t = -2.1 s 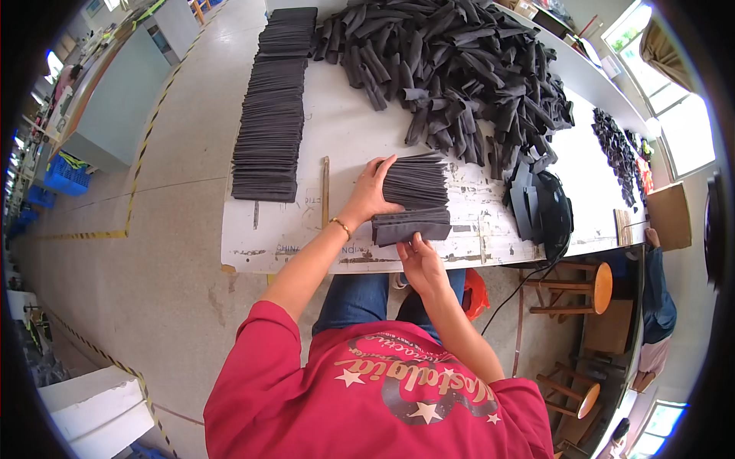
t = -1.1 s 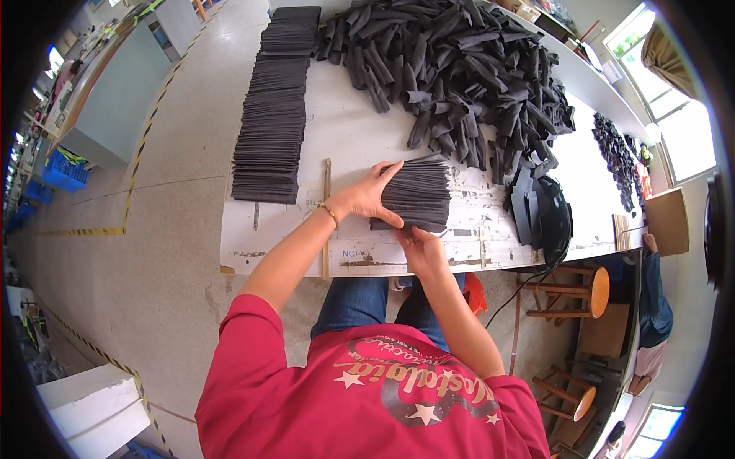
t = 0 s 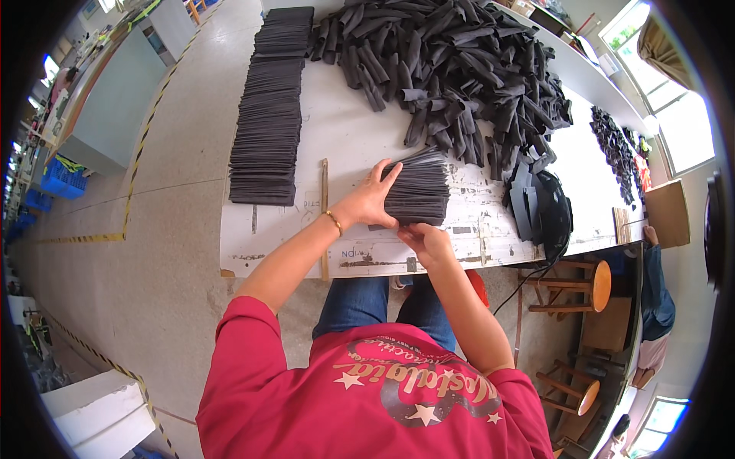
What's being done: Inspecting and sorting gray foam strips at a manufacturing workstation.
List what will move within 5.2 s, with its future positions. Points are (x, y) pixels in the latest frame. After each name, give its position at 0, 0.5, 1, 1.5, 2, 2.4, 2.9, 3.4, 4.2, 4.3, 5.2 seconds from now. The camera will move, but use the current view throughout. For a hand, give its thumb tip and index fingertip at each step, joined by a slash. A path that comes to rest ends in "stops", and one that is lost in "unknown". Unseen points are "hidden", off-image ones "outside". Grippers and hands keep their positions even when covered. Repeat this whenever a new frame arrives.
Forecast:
left hand: (395, 226)/(399, 162) (394, 226)/(396, 161) (396, 232)/(401, 163) (396, 234)/(404, 166) (391, 212)/(394, 160) (401, 186)/(400, 160) stops
right hand: (413, 225)/(410, 223) (460, 207)/(465, 204) (465, 176)/(452, 163) (404, 183)/(418, 154) (391, 194)/(407, 162) (396, 197)/(409, 167) (391, 258)/(391, 204) (393, 262)/(395, 236) (407, 245)/(399, 224) (406, 247)/(398, 226) (401, 252)/(400, 238)

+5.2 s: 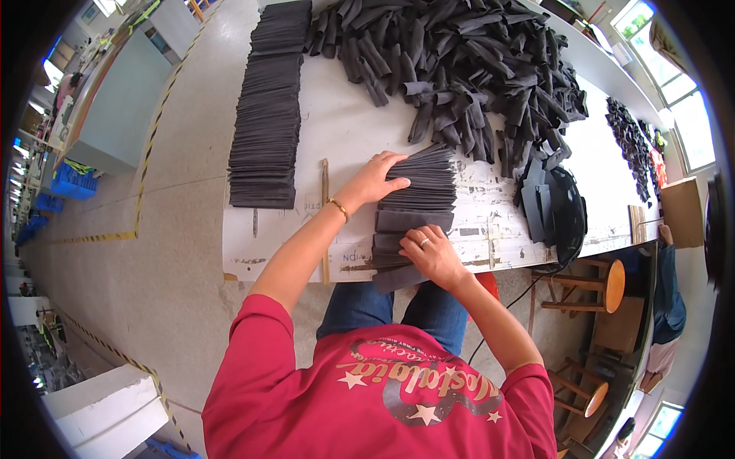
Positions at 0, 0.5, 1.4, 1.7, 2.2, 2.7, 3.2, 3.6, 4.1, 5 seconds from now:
left hand: (407, 184)/(405, 158) (406, 177)/(406, 156) (408, 177)/(407, 159) (408, 177)/(409, 160) (408, 176)/(408, 159) (410, 201)/(410, 160) (411, 207)/(405, 156) (402, 221)/(416, 162) stops
right hand: (405, 255)/(403, 241) (408, 245)/(407, 229) (415, 242)/(402, 226) (414, 231)/(403, 216) (413, 221)/(407, 199) (413, 225)/(405, 208) (413, 222)/(416, 211) (419, 215)/(422, 210) (427, 286)/(416, 270) (419, 264)/(420, 243)

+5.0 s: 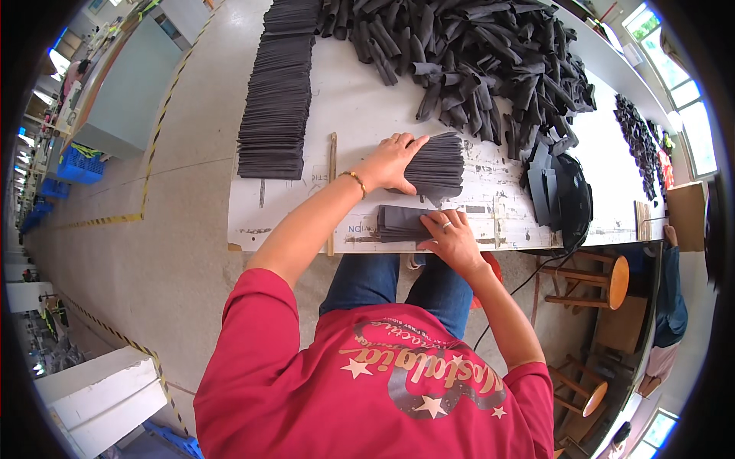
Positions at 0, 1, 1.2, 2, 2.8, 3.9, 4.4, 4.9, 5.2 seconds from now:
small batch of flat gray strips: (413, 224) (419, 194) (420, 193) hidden hidden hidden hidden hidden hidden
right hand: (425, 240)/(426, 219) (442, 204)/(435, 193) (443, 203)/(436, 192) (424, 164)/(434, 136) (413, 165)/(428, 139) (413, 147)/(429, 127) (413, 147)/(427, 126) (424, 134)/(433, 113) (422, 133)/(432, 121)

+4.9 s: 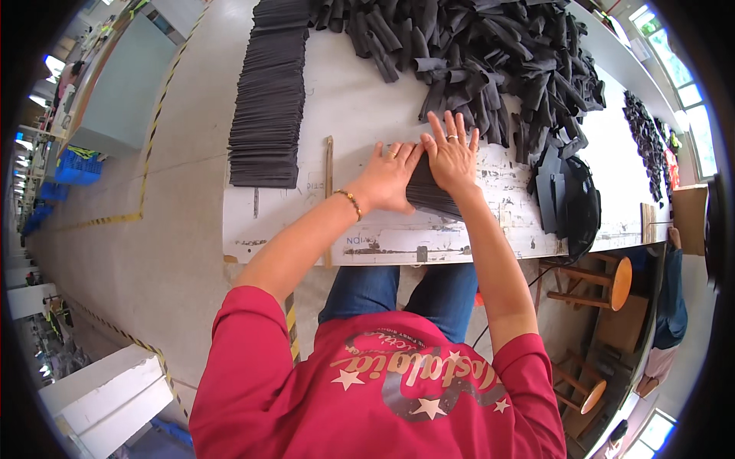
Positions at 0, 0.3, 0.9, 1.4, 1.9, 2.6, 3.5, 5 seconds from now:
stack of flat gray strips: (432, 178) (431, 175) (428, 179) (433, 180) (403, 198) (352, 76) (300, 46) (278, 30)
left hand: (408, 207)/(418, 142) (411, 203)/(416, 142) (412, 192)/(419, 150) (412, 201)/(432, 135) (385, 209)/(391, 144) (265, 48)/(261, 42) (275, 16)/(272, 16) (269, 55)/(265, 17)
right hand: (426, 134)/(435, 111) (423, 133)/(434, 119) (430, 217)/(441, 152) (444, 204)/(453, 164) (412, 239)/(432, 188) (367, 109)/(383, 63) (329, 57)/(319, 28) (289, 46)/(279, 13)

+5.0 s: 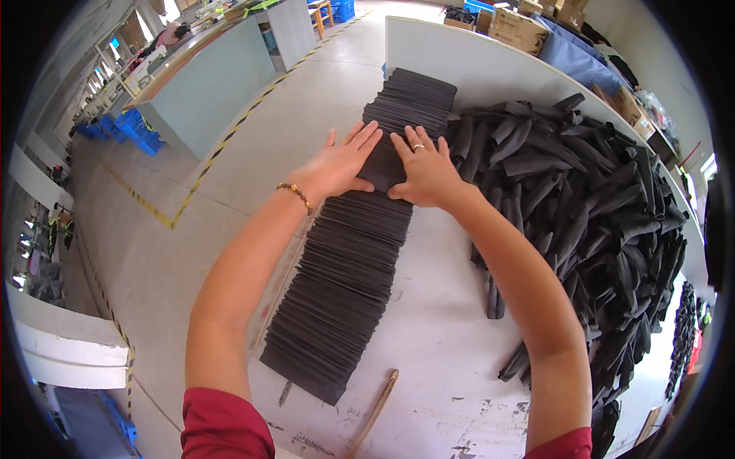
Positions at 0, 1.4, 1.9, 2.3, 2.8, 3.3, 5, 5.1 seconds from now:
bunch of curled gray strips: (580, 327) (580, 327) (571, 349) (546, 365) (514, 383) (505, 411) (509, 401) (509, 401)
left hand: (365, 194)/(378, 133) (524, 247)/(513, 204) (545, 301)/(547, 260) (522, 329)/(532, 291) (481, 364)/(507, 329) (457, 389)/(489, 351) outside/(417, 458) outside
right hand: (395, 195)/(397, 136) (641, 354)/(644, 360) (609, 317)/(618, 314) (570, 333)/(589, 319) (518, 352)/(534, 336) (556, 417)/(575, 380) (526, 438)/(566, 407) (565, 443)/(590, 420)

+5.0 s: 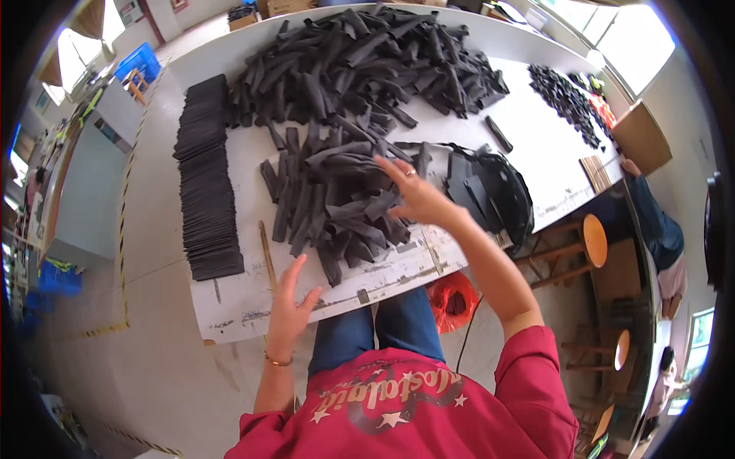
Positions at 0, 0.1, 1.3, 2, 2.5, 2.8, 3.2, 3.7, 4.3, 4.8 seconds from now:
curled gray foam sleeve: hidden hidden (387, 215) (367, 240) (362, 247) (364, 250) (367, 255) (366, 255) (353, 248) (332, 262)
flat black insert card: hidden hidden (472, 195) (428, 234) (389, 252) (385, 265) (384, 272) (384, 281) (380, 256) (403, 243)
left hand: (322, 292)/(306, 260) (315, 288)/(300, 260) (402, 206)/(397, 199) (384, 255)/(365, 230) (385, 261)/(376, 234) (389, 272)/(376, 235) (389, 280)/(382, 241) (386, 280)/(381, 242) (381, 260)/(365, 236) (371, 273)/(346, 247)
right hand: (393, 208)/(380, 159) (437, 191)/(433, 160) (472, 213)/(474, 213) (436, 245)/(440, 234) (397, 269)/(399, 254) (388, 285)/(391, 269) (392, 292)/(390, 277) (393, 290)/(387, 279) (391, 267)/(391, 247) (414, 242)/(411, 235)

